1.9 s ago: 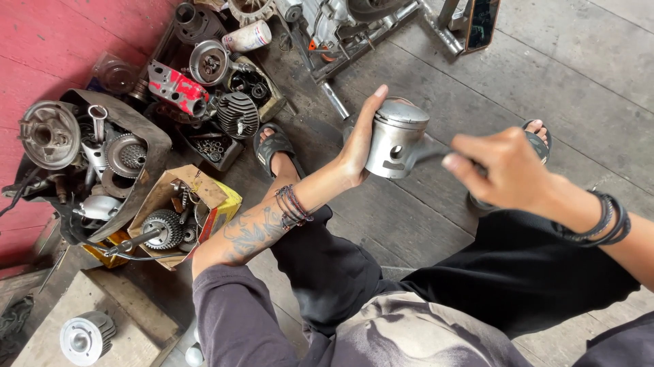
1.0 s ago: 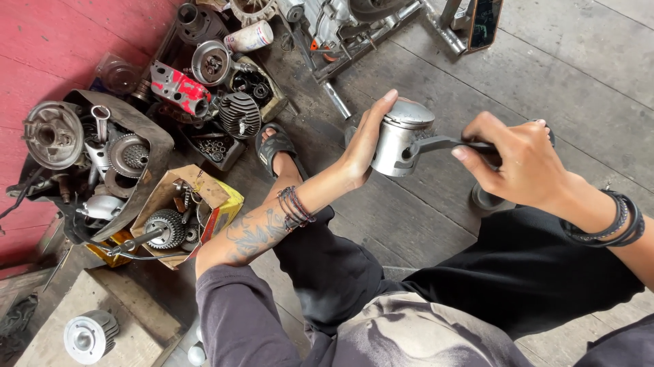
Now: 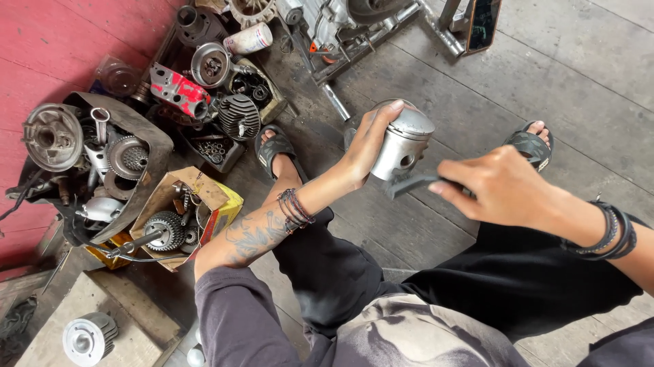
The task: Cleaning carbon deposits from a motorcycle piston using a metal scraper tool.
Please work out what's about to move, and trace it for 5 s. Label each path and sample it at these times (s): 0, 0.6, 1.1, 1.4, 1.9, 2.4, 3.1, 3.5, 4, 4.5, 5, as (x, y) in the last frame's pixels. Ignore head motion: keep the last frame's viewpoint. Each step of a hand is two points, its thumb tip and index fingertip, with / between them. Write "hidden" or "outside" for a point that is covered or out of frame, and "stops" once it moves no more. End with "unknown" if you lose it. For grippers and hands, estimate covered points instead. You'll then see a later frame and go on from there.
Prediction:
silver motorcycle piston: (403, 144) (406, 130) (418, 146) (404, 121) (413, 114) (417, 127) (412, 143) (419, 161) (416, 158) (418, 159) (412, 152)
black-handled wire brush: (455, 183) (474, 161) (460, 181) (479, 164) (498, 142) (497, 155) (526, 132) (486, 172) (478, 193) (493, 169) (482, 183)
left hand: (397, 105)/(420, 122) (378, 90)/(412, 102) (408, 115)/(420, 123) (389, 95)/(417, 109) (396, 107)/(411, 112) (419, 141)/(406, 96) (432, 164)/(430, 108) (432, 176)/(439, 133) (428, 173)/(439, 132) (428, 166)/(439, 130) (428, 158)/(431, 122)
right hand: (440, 184)/(453, 185) (459, 155)/(480, 169) (446, 184)/(455, 185) (461, 160)/(475, 167) (473, 139)/(499, 140) (470, 158)/(488, 153) (520, 130)/(522, 128) (475, 167)/(455, 165) (479, 196)/(435, 187) (484, 158)/(464, 164) (470, 178)/(440, 176)

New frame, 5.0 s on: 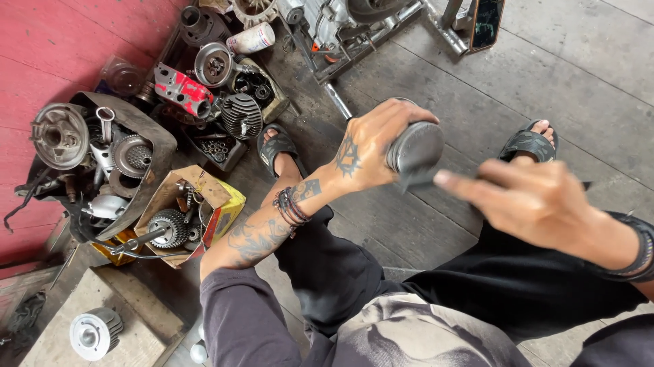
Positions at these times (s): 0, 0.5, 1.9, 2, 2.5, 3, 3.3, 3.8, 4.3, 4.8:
silver motorcycle piston: (414, 150) (412, 148) (410, 153) (410, 152) (409, 152) (411, 150) (411, 151) (410, 149) (411, 149) (405, 139)
black-handled wire brush: (485, 181) (481, 184) (478, 177) (485, 170) (474, 177) (491, 152) (497, 145) (469, 174) (495, 148) (487, 161)
left hand: (430, 157)/(432, 120) (427, 163)/(429, 121) (433, 168)/(427, 122) (415, 149)/(428, 124) (420, 156)/(427, 125) (415, 154)/(427, 120) (414, 153)/(428, 122) (413, 155)/(426, 122) (407, 155)/(426, 121) (411, 158)/(422, 114)
right hand: (474, 176)/(443, 174) (480, 181)/(439, 178) (467, 173)/(430, 168) (469, 161)/(438, 157) (467, 180)/(428, 173) (476, 140)/(449, 140) (487, 139)/(459, 133) (470, 183)/(424, 175) (469, 138)/(447, 138) (471, 153)/(440, 154)

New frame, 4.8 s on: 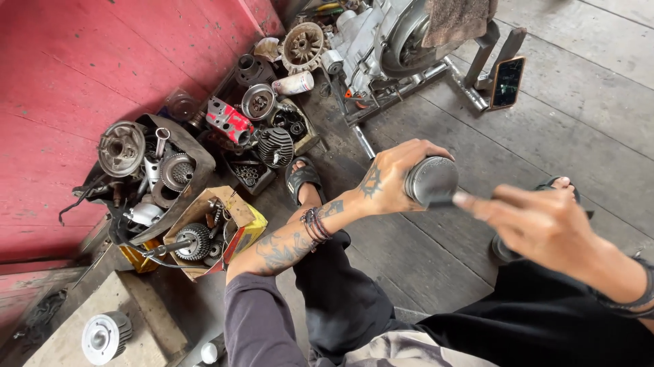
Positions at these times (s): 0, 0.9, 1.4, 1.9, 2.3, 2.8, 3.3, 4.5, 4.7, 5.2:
silver motorcycle piston: (431, 180) (430, 180) (429, 182) (423, 172) (426, 172) (431, 172) (436, 159) (425, 182) (427, 186) (422, 187)
black-handled wire brush: (506, 207) (508, 205) (516, 194) (517, 193) (514, 186) (503, 186) (521, 161) (484, 185) (495, 177) (500, 174)
left hand: (435, 199)/(447, 159) (431, 217)/(451, 165) (433, 217)/(452, 168) (430, 212)/(445, 158) (432, 208)/(450, 157) (433, 210)/(451, 158) (438, 191)/(457, 152) (421, 201)/(436, 161) (416, 204)/(438, 165) (414, 197)/(437, 165)
right hand: (491, 200)/(462, 196) (500, 199)/(475, 196) (507, 193)/(484, 187) (507, 190)/(484, 187) (497, 202)/(488, 187) (482, 205)/(482, 195) (493, 179)/(498, 172) (450, 197)/(455, 188) (460, 181)/(468, 181) (464, 178)/(472, 172)

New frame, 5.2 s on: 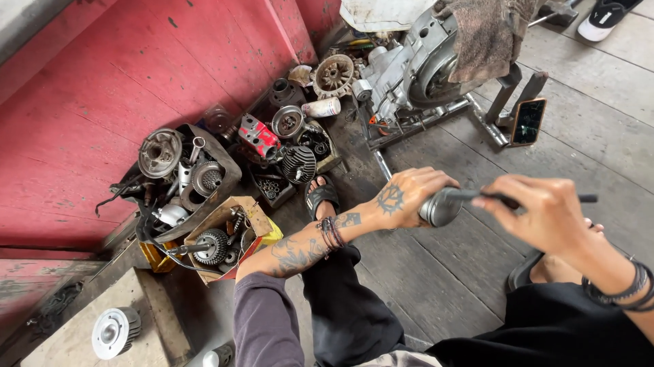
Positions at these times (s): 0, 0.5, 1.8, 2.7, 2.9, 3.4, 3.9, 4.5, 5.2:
black-handled wire brush: (516, 199) (519, 201) (520, 202) (523, 200) (503, 216) (512, 202) (511, 217) (511, 215) (522, 203)
left hand: (431, 216)/(456, 186) (441, 214)/(462, 176) (436, 238)/(474, 179) (437, 230)/(462, 181) (428, 236)/(459, 195) (432, 231)/(455, 193) stops
right hand: (481, 200)/(489, 195) (493, 209)/(500, 202) (495, 210)/(501, 201) (496, 205)/(503, 198) (472, 225)/(477, 217) (481, 203)/(487, 201) (474, 217)/(482, 213) (473, 214)/(481, 213) (488, 196)/(502, 199)

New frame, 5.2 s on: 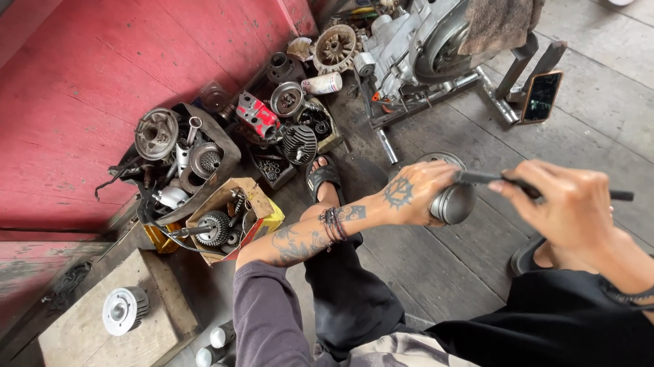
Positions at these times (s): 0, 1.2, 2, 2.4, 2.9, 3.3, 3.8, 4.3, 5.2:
silver motorcycle piston: (452, 201) (451, 183) (460, 181) (454, 179) (458, 184) (460, 162) (461, 167) (457, 178) (451, 173)
black-handled wire brush: (536, 188) (525, 204) (539, 205) (555, 196) (542, 200) (533, 200) (528, 211) (537, 207) (516, 211)
left hand: (440, 220)/(465, 178) (449, 212)/(463, 165) (469, 219)/(466, 161) (465, 210)/(464, 158) (467, 219)/(468, 165) (447, 154)/(457, 143) (458, 168)/(465, 144) (464, 188)/(469, 158) (456, 155)/(459, 165)
right hand: (500, 180)/(515, 183) (486, 206)/(498, 201) (504, 197)/(517, 196) (523, 190)/(540, 188) (510, 197)/(525, 191) (507, 196)/(519, 193) (497, 211)/(512, 212) (500, 209)/(515, 207) (475, 210)/(488, 209)

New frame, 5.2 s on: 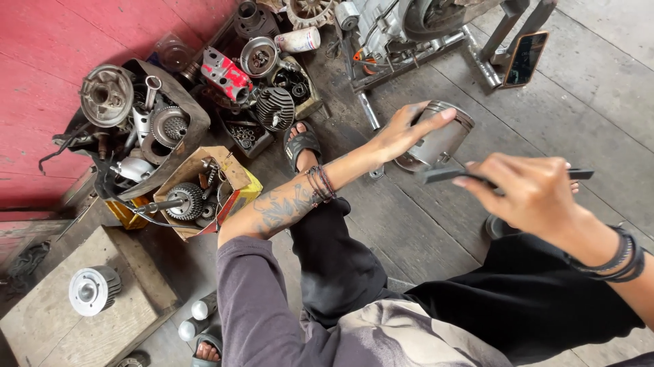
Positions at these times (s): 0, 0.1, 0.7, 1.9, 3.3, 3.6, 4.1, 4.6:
black-handled wire brush: (506, 175) (520, 163) (515, 163) (529, 149) (509, 160) (524, 149) (516, 154) (508, 154)
left hand: (449, 116)/(448, 127) (448, 114)/(452, 124) (442, 101)/(453, 118) (452, 119)/(465, 133) (443, 112)/(455, 117) (443, 129)/(449, 113) (436, 145)/(435, 105) (443, 176)/(464, 112)
right hand: (464, 174)/(477, 174) (480, 162)/(496, 159) (482, 163)/(495, 158) (497, 143)/(513, 141) (508, 166)/(515, 152) (517, 148)/(528, 147) (519, 156)/(515, 156) (496, 157)/(499, 149)

